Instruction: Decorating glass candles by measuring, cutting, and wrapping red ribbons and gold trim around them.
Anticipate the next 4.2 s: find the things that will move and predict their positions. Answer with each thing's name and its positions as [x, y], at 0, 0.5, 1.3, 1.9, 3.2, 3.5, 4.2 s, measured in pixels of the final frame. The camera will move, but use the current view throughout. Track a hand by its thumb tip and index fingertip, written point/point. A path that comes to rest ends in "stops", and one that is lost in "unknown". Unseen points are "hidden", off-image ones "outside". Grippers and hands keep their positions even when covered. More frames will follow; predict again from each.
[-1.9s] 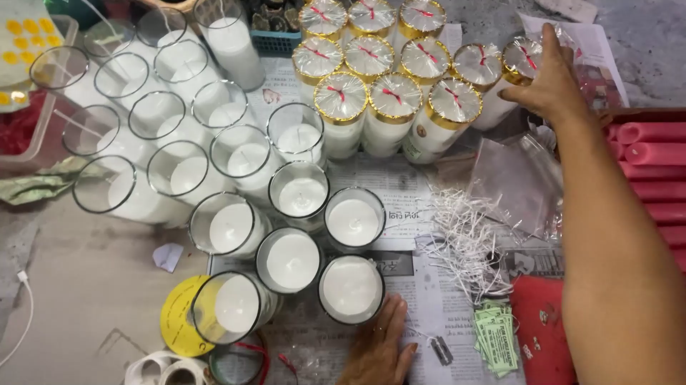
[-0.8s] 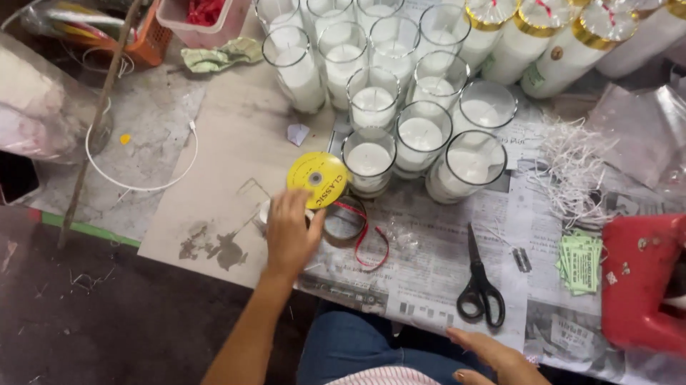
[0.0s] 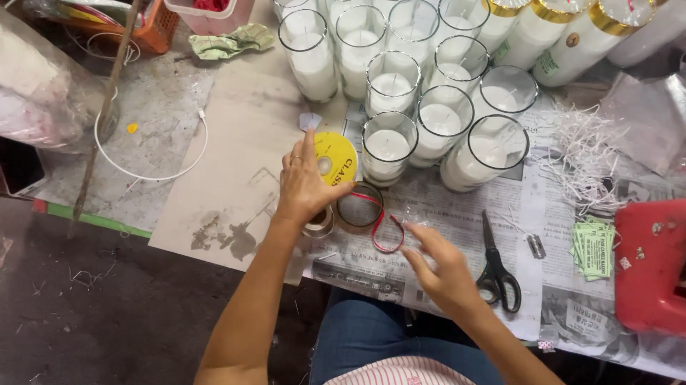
yellow ribbon spool: [330, 161] [308, 156] [288, 168] [285, 214] [269, 116] stops
red ribbon strand: [377, 225] [362, 211] [393, 196] [431, 205] [356, 203] [329, 224] [325, 216]
white sticker roll: [318, 221] [318, 221] [318, 221] [318, 221] [290, 202] [254, 199] [280, 204]
gold tape roll: [359, 207] [359, 207] [359, 207] [359, 207] [359, 207] [310, 166] [306, 166]
left hand: [353, 186]/[309, 126] [281, 146]/[297, 140] [275, 163]/[278, 161] [286, 204]/[292, 180] [341, 213]/[336, 211] [310, 190]/[305, 186] [392, 210]/[391, 202]
right hand: [404, 254]/[404, 225] [368, 227]/[372, 239] [431, 217]/[423, 221] [499, 210]/[486, 213] [365, 226]/[362, 220] [374, 234]/[371, 218] [492, 282]/[491, 269]

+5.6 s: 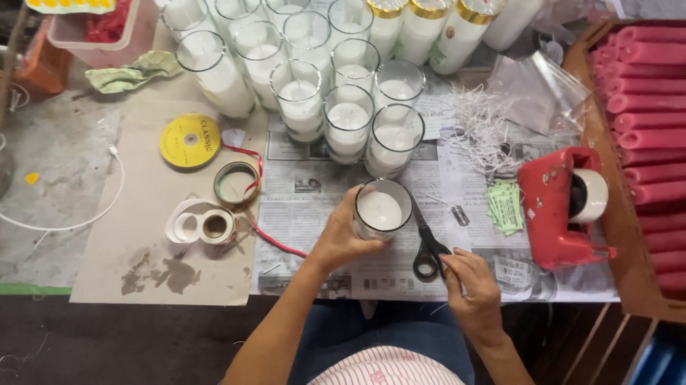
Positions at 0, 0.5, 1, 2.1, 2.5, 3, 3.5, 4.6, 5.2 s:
white candle in glass: [381, 211] [379, 211] [379, 211] [379, 211] [379, 211] [379, 211] [379, 211] [381, 228] [381, 228]
green paper label: hidden hidden hidden hidden [490, 229] [434, 260] [447, 247] [390, 260] [389, 255]
left hand: [387, 243]/[371, 188] [368, 248]/[335, 188] [347, 254]/[324, 207] [348, 266]/[345, 242] [442, 276]/[443, 268] [430, 263]/[426, 263] [381, 254]/[362, 252] [362, 228]/[380, 207] [396, 262]/[374, 216]
right hand: [449, 266]/[443, 258] [511, 231]/[518, 227] [504, 224]/[518, 221] [526, 212]/[520, 217] [507, 242]/[501, 234] [470, 249]/[462, 241] [463, 250]/[462, 250] [406, 256]/[410, 262] [403, 253]/[406, 256]

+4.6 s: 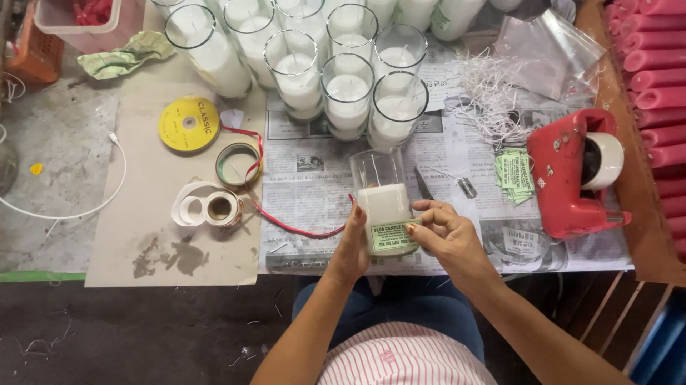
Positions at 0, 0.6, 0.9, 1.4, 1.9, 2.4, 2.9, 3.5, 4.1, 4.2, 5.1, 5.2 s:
white candle in glass: [384, 203] [384, 204] [377, 206] [384, 209] [387, 208] [395, 211] [396, 216] [395, 220] [388, 216] [387, 216] [389, 208] [390, 207]
green paper label: [393, 235] [392, 230] [384, 232] [389, 238] [389, 237] [403, 240] [402, 244] [399, 250] [406, 241] [406, 239] [421, 223] [427, 222]
left hand: [364, 204]/[382, 183] [400, 237]/[377, 192] [390, 236]/[369, 198] [392, 241]/[373, 193] [395, 240]/[374, 192] [405, 243]/[383, 191] [414, 253]/[385, 195] [387, 248]/[387, 206] [393, 251]/[393, 212] [395, 251]/[395, 211] [420, 247]/[395, 202] [420, 244]/[384, 197]
right hand: [409, 230]/[414, 236] [407, 228]/[410, 231] [520, 223]/[518, 216] [613, 210]/[606, 209] [609, 242]/[603, 238] [479, 249]/[475, 264] [418, 243]/[433, 244] [469, 244]/[466, 234] [614, 209]/[610, 208] [613, 209]/[610, 206] [474, 261]/[464, 261] [450, 248]/[438, 253]

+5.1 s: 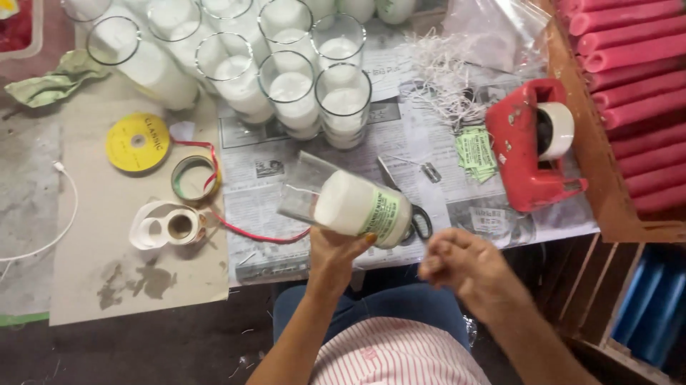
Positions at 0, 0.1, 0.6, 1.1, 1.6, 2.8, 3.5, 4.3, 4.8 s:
white candle in glass: [348, 203] [348, 203] [328, 211] [324, 206] [351, 188] [353, 180] stops
green paper label: [383, 215] [386, 213] [381, 208] [362, 206] hidden hidden hidden hidden hidden
small round gold sticker: hidden hidden hidden hidden hidden hidden hidden [224, 218] [271, 225]
left hand: [383, 240]/[355, 196] [381, 237]/[341, 193] [359, 238]/[296, 192] [360, 227]/[305, 193] [359, 213]/[327, 165] [198, 222]/[189, 213] [210, 226]/[202, 216] [204, 219]/[189, 207] [237, 221]/[239, 219]
right hand: [441, 246]/[431, 247] [414, 237]/[405, 243] [382, 220]/[385, 237] [345, 238]/[361, 240] [399, 243]/[398, 234] [309, 290]/[310, 286] [216, 221]/[212, 217] [227, 209]/[222, 207] [267, 220]/[269, 219]

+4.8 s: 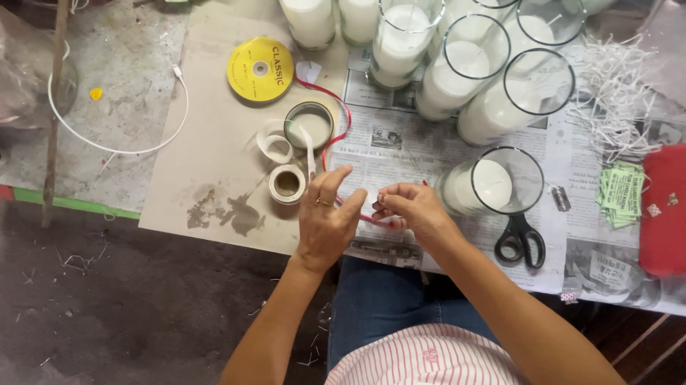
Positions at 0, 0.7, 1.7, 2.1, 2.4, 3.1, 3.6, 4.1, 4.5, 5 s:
red ribbon strand: [327, 150] [327, 150] [327, 150] [327, 150] [327, 150] [327, 150] [336, 198] [337, 201] [352, 209] [352, 209]
white candle in glass: [489, 184] [489, 184] [487, 237] [494, 242] [496, 243] [531, 205] [512, 192] [509, 192] [516, 197] [510, 189]
small round gold sticker: [378, 204] [436, 240] [509, 231] [511, 228] [514, 232] hidden hidden hidden hidden hidden
left hand: [361, 195]/[363, 193] [427, 246]/[421, 224] [480, 199]/[496, 212] [485, 205]/[508, 213] [483, 207]/[504, 214] [500, 219]/[499, 165] [403, 213]/[399, 217] [389, 206]/[383, 193] [427, 214]/[426, 203] [325, 198]/[329, 185]
right hand: [379, 199]/[375, 197] [444, 243]/[443, 240] [521, 233]/[512, 237] [520, 227]/[516, 235] [517, 233]/[519, 240] [491, 228]/[546, 168] [468, 223]/[518, 170] [460, 224]/[499, 179] [463, 217]/[499, 188] [479, 246]/[517, 201]

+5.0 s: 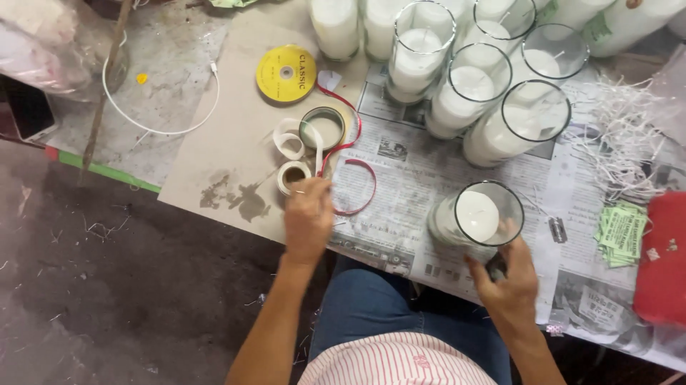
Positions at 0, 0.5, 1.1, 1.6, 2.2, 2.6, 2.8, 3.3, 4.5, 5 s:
gold tape roll: [322, 128] [322, 118] [352, 133] [396, 245] [424, 257] [435, 250] [440, 250] [442, 252] [446, 251] [435, 244]
left hand: [326, 195]/[332, 183] [328, 133]/[329, 132] [335, 148]/[343, 146] [365, 229]/[373, 234] [417, 244]/[422, 243] [433, 255]/[440, 234] [414, 249]/[429, 235] [418, 248]/[435, 242] [442, 277]/[443, 265] [440, 269]/[438, 261]
right hand: [467, 260]/[508, 222] [467, 289]/[475, 269] [449, 252]/[447, 244] [444, 247]/[424, 235] [448, 265]/[440, 256] [453, 263]/[445, 258] [462, 260]/[453, 254] [468, 264]/[457, 257] [482, 256]/[477, 249] [478, 264]/[474, 262]

